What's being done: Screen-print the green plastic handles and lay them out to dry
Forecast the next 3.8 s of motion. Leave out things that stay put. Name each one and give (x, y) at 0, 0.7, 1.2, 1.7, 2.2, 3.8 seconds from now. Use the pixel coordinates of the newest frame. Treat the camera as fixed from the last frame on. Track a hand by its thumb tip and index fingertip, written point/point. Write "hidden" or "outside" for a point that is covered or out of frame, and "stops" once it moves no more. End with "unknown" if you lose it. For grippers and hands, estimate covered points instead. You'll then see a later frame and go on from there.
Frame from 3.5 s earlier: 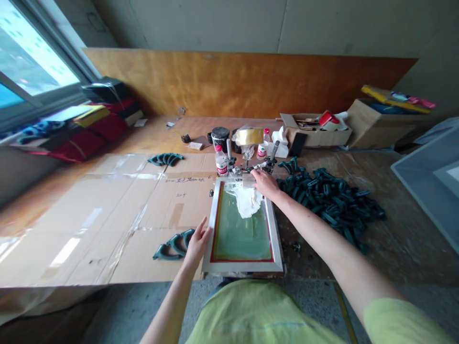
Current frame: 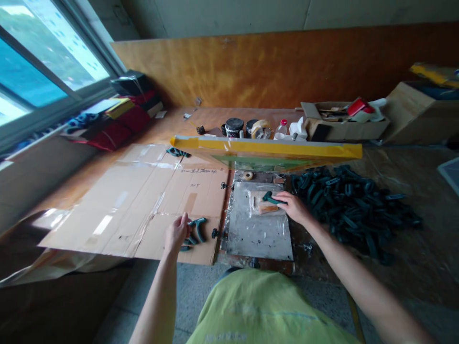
screen-printing frame with green mesh: (262, 158) (254, 202) (253, 220) (252, 220) (254, 209) (269, 158)
small ink squeegee: hidden (263, 162) (261, 187) (262, 205) (263, 161) (263, 161)
green plastic handle: (271, 199) hidden hidden hidden hidden (167, 250)
left hand: (188, 214)/(191, 222) (205, 184)/(216, 187) (224, 216)/(222, 208) (223, 216)/(222, 208) (208, 190)/(218, 192) (171, 246)/(170, 252)

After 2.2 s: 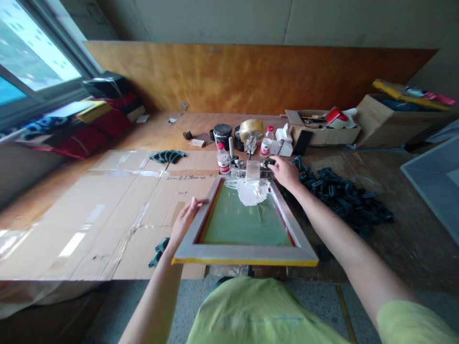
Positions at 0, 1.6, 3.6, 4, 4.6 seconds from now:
screen-printing frame with green mesh: (245, 216) (259, 166) (259, 166) (247, 212) (244, 227)
small ink squeegee: (252, 171) (252, 171) (252, 171) (252, 171) (251, 192)
green plastic handle: hidden (301, 224) (241, 208) hidden hidden
left hand: (198, 200)/(208, 200) (156, 262)/(156, 269) (186, 173)/(196, 175) (194, 197)/(206, 198) (214, 225)/(213, 218)
right hand: (269, 169)/(268, 161) (305, 232)/(303, 227) (250, 217)/(243, 206) (285, 192)/(280, 186) (255, 197)/(253, 197)

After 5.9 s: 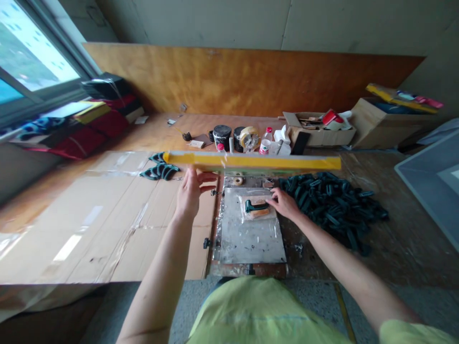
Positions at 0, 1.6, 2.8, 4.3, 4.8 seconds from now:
screen-printing frame with green mesh: (251, 167) (245, 211) (245, 226) (244, 161) (244, 161)
small ink squeegee: hidden (252, 168) (253, 208) hidden hidden
green plastic handle: (255, 205) (191, 240) stops
green plastic handle: hidden hidden hidden (167, 250) (178, 246)
green plastic handle: hidden hidden hidden (307, 207) (261, 205)
left hand: (192, 167)/(207, 171) (194, 202)/(206, 201) (213, 228)/(211, 221) (174, 246)/(179, 256) (186, 198)/(190, 202)
right hand: (270, 198)/(271, 189) (273, 196)/(267, 192) (260, 209)/(254, 210) (308, 208)/(300, 206) (270, 209)/(266, 205)

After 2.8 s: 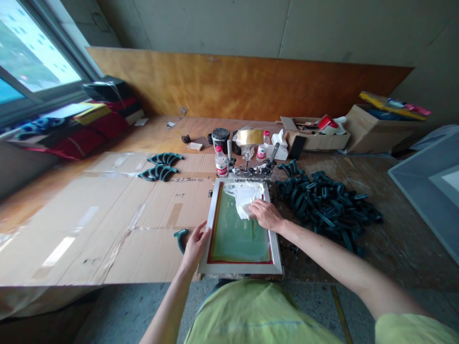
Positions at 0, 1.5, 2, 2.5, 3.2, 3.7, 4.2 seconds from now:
screen-printing frame with green mesh: (242, 227) (240, 162) (240, 162) (242, 211) (240, 227) (240, 227) (247, 177)
small ink squeegee: (249, 209) hidden hidden (251, 171) (257, 204) (252, 192) (249, 162)
green plastic handle: hidden (162, 251) (173, 246) (173, 246) (173, 246) (173, 246) hidden
green plastic handle: hidden (303, 209) (258, 206) hidden hidden hidden (252, 207)
left hand: (209, 229)/(208, 223) (170, 248)/(174, 257) (183, 199)/(187, 203) (192, 199)/(202, 200) (211, 227)/(209, 221) (210, 226)/(207, 220) (190, 171)/(204, 174)
right hand: (256, 210)/(251, 211) (304, 210)/(296, 207) (266, 210)/(262, 207) unknown

